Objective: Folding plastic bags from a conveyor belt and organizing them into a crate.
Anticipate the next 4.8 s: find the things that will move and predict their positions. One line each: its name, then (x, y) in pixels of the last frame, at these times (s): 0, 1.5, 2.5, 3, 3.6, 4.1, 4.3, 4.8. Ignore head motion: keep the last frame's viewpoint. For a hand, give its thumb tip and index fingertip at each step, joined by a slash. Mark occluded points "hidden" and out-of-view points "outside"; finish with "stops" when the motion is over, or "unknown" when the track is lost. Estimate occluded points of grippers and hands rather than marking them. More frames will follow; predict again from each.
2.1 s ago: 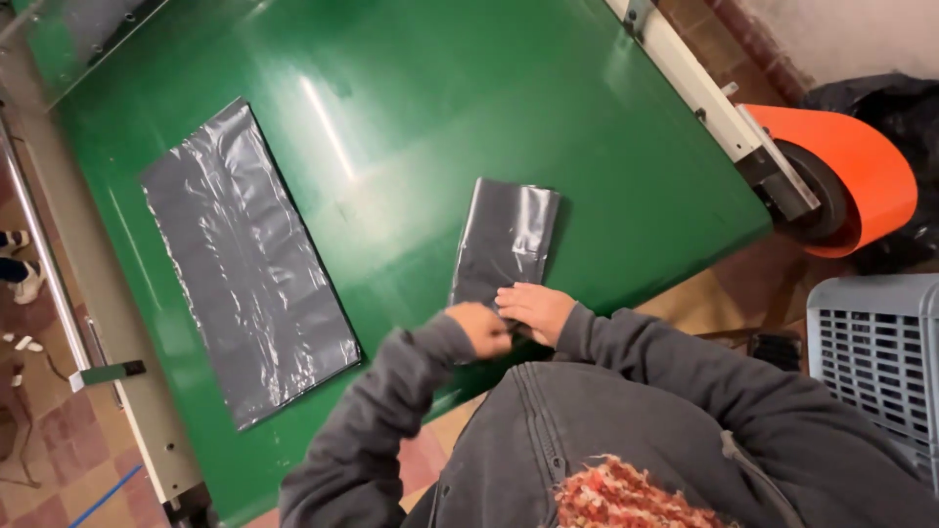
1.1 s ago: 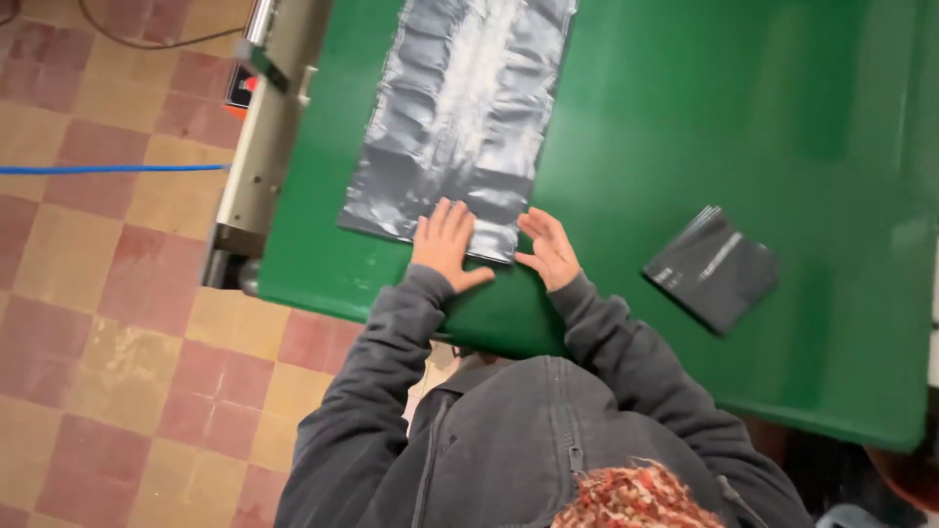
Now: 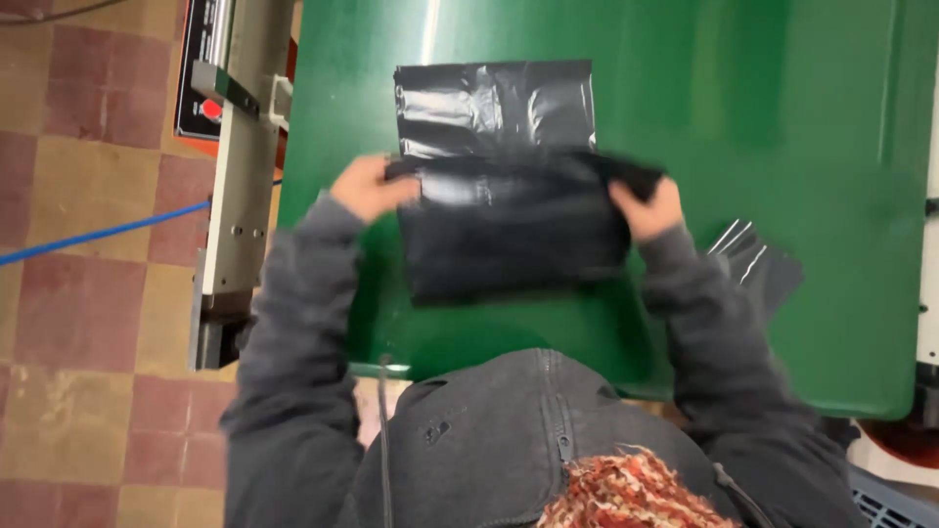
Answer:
dark gray plastic bag: (757, 268) (757, 268) (757, 268) (740, 308) (931, 502) outside hidden hidden
dark gray plastic bag: (506, 198) (499, 216) (534, 276) (691, 278) (884, 482) outside hidden hidden
dark gray plastic bag: hidden hidden hidden hidden hidden (704, 164) (704, 164) (751, 203)
left hand: (417, 188)/(426, 171) (444, 281)/(444, 256) (534, 283)/(517, 269) (710, 285)/(683, 259) (759, 326)/(782, 303) (670, 319)/(670, 306) (668, 345)/(672, 324) (667, 366)/(677, 318)
right hand: (611, 187)/(610, 173) (580, 245)/(573, 234) (558, 303)/(566, 288) (737, 308)/(778, 291) (900, 518)/(904, 520) outside outside (769, 316)/(815, 316)

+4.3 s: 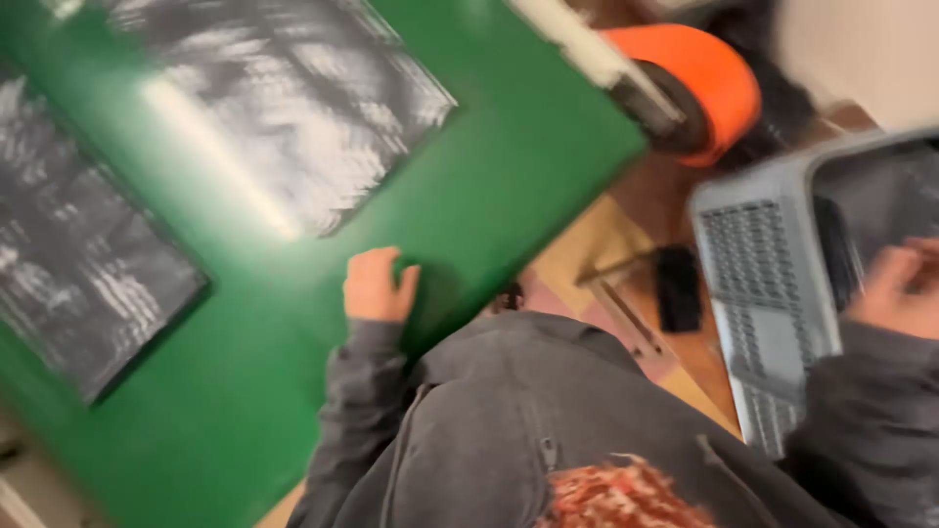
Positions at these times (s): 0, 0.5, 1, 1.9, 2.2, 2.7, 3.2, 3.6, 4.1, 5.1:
dark gray plastic bag: (286, 88) (378, 70) (385, 79) (404, 142) (402, 149) (406, 156) (441, 150) (489, 141) (489, 126) (487, 70)
dark gray plastic bag: (73, 242) (73, 242) (73, 242) (73, 242) (73, 242) (73, 242) (73, 242) (73, 242) (73, 242) (108, 247)
left hand: (411, 269)/(392, 252) (430, 286)/(395, 241) (438, 280)/(396, 247) (266, 111)/(252, 113) (307, 130)/(265, 115) (251, 195)/(316, 166) (408, 244)/(401, 241) (409, 132)/(422, 155) (315, 271)/(274, 254) (156, 385)/(149, 374)
right hand: (872, 228)/(889, 214) (511, 151)/(556, 114) (521, 134)/(535, 79) (397, 28)/outside (387, 46)/(385, 9) (457, 157)/(437, 150) (435, 237)/(406, 208) (505, 174)/(498, 156) (448, 184)/(453, 145) (271, 283)/(256, 277)

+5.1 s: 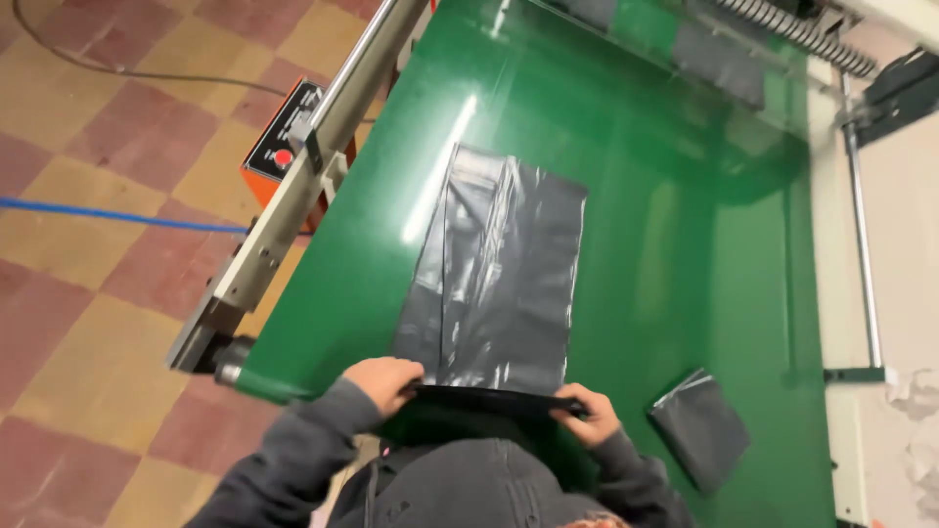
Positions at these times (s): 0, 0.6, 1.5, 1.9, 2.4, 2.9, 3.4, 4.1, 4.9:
dark gray plastic bag: (700, 430) (700, 430) (700, 430) (700, 430) (700, 430) (700, 430) (669, 388) (672, 419) outside
dark gray plastic bag: (496, 286) (530, 220) (522, 225) (523, 267) (556, 306) (651, 364) (695, 374) (738, 428) outside
left hand: (409, 385)/(414, 372) (498, 123)/(489, 118) (465, 176)/(454, 169) (492, 316)/(489, 310) (553, 268)/(532, 254) (667, 337)/(665, 323) (694, 334)/(680, 321) (836, 441)/(861, 423) (715, 399)/(713, 393)
right hand: (556, 412)/(557, 400) (590, 162)/(601, 152) (586, 242)/(581, 231) (514, 306)/(507, 275) (574, 329)/(567, 321) (674, 383)/(687, 376) (750, 371)/(786, 362) (827, 466)/(846, 441) outside

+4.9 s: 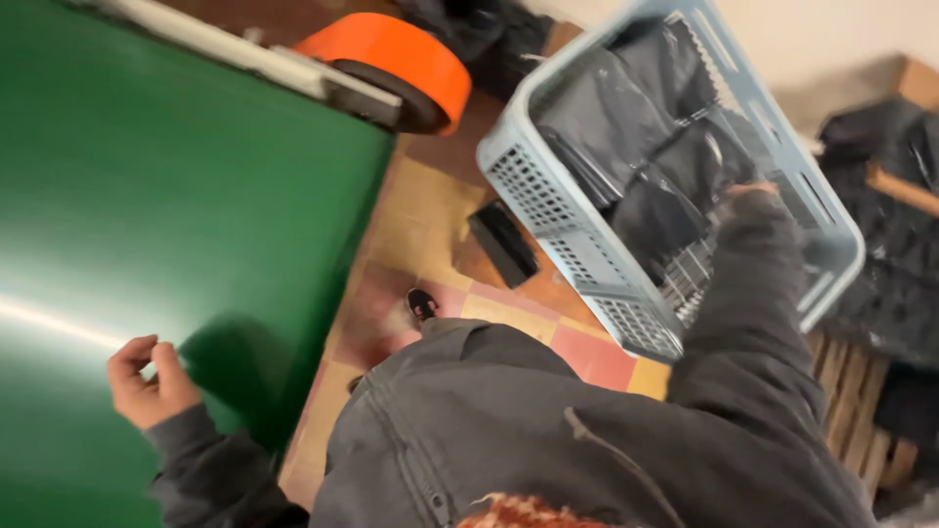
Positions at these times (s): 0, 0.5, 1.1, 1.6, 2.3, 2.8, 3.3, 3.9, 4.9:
dark gray plastic bag: hidden outside (6, 209) outside outside outside outside outside (63, 279)
left hand: (162, 348)/(154, 342) (173, 363)/(182, 391) (230, 390)/(165, 371) (199, 375)/(183, 372) outside outside outside outside (38, 280)/(21, 282)
right hand: (773, 169)/(789, 158) (331, 155)/(320, 144) (267, 145)/(288, 95) (222, 171)/(221, 135) outside outside outside (56, 297)/(30, 307) (177, 242)/(197, 235)

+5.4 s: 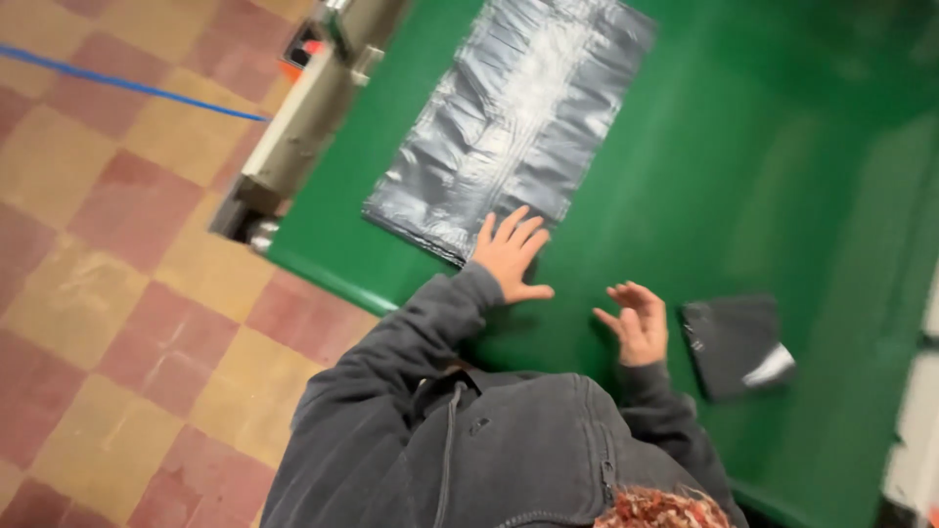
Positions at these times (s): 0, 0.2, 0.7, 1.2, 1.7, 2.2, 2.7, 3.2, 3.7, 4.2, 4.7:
dark gray plastic bag: (738, 346) (738, 346) (738, 346) (738, 346) (738, 346) (738, 346) (738, 346) (738, 346) (738, 346) (738, 346) (798, 360)
dark gray plastic bag: (511, 125) (533, 142) (510, 138) (524, 217) (515, 235) (515, 240) (506, 233) (510, 240) (556, 280) (563, 293) (755, 351)
left hand: (548, 294)/(541, 232) (487, 301)/(494, 248) (493, 254)/(487, 242) (432, 203)/(436, 190) (491, 125)/(483, 117) (524, 195)/(517, 176) (440, 135)/(475, 175) (431, 248)/(440, 240) (534, 235)/(523, 275) (567, 262)/(562, 246) (767, 320)/(746, 302)
right hand: (627, 310)/(632, 287) (577, 266)/(567, 245) (509, 248)/(506, 241) (589, 286)/(592, 289) (598, 188)/(611, 186) (574, 200)/(595, 186) (544, 277)/(542, 266) (548, 301)/(543, 283) (546, 332)/(539, 328) (573, 320)/(567, 315) (813, 362)/(864, 365)

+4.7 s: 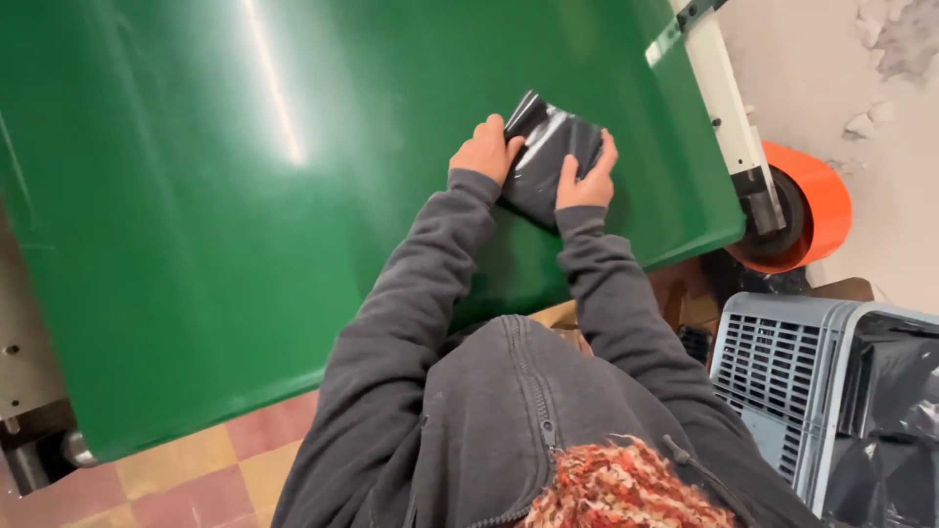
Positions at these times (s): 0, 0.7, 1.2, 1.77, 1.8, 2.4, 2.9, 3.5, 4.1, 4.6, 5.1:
dark gray plastic bag: (553, 167) (555, 231) (932, 407) hidden hidden hidden hidden hidden hidden hidden hidden
dark gray plastic bag: (550, 158) (558, 223) outside hidden hidden hidden hidden hidden hidden hidden hidden
dark gray plastic bag: hidden hidden hidden (477, 67) (477, 67) (530, 87) (536, 101) (509, 160) (500, 127) (494, 162) (504, 183)
left hand: (522, 138)/(497, 132) (545, 223)/(529, 208) (534, 211)/(535, 192) (467, 268)/(457, 254) (474, 274)/(463, 258) (518, 280)/(508, 232) (518, 249)/(505, 228) (429, 141)/(410, 122) (425, 53)/(391, 38) (363, 127)/(421, 124) (454, 241)/(452, 225)
right hand: (572, 154)/(609, 128) (576, 222)/(576, 171) outside (917, 339)/(925, 330) (918, 325)/(925, 315) (611, 180)/(653, 161) (662, 152)/(678, 124) (620, 133)/(631, 117) (538, 57)/(549, 29) (565, 169)/(553, 160) (569, 217)/(560, 196)

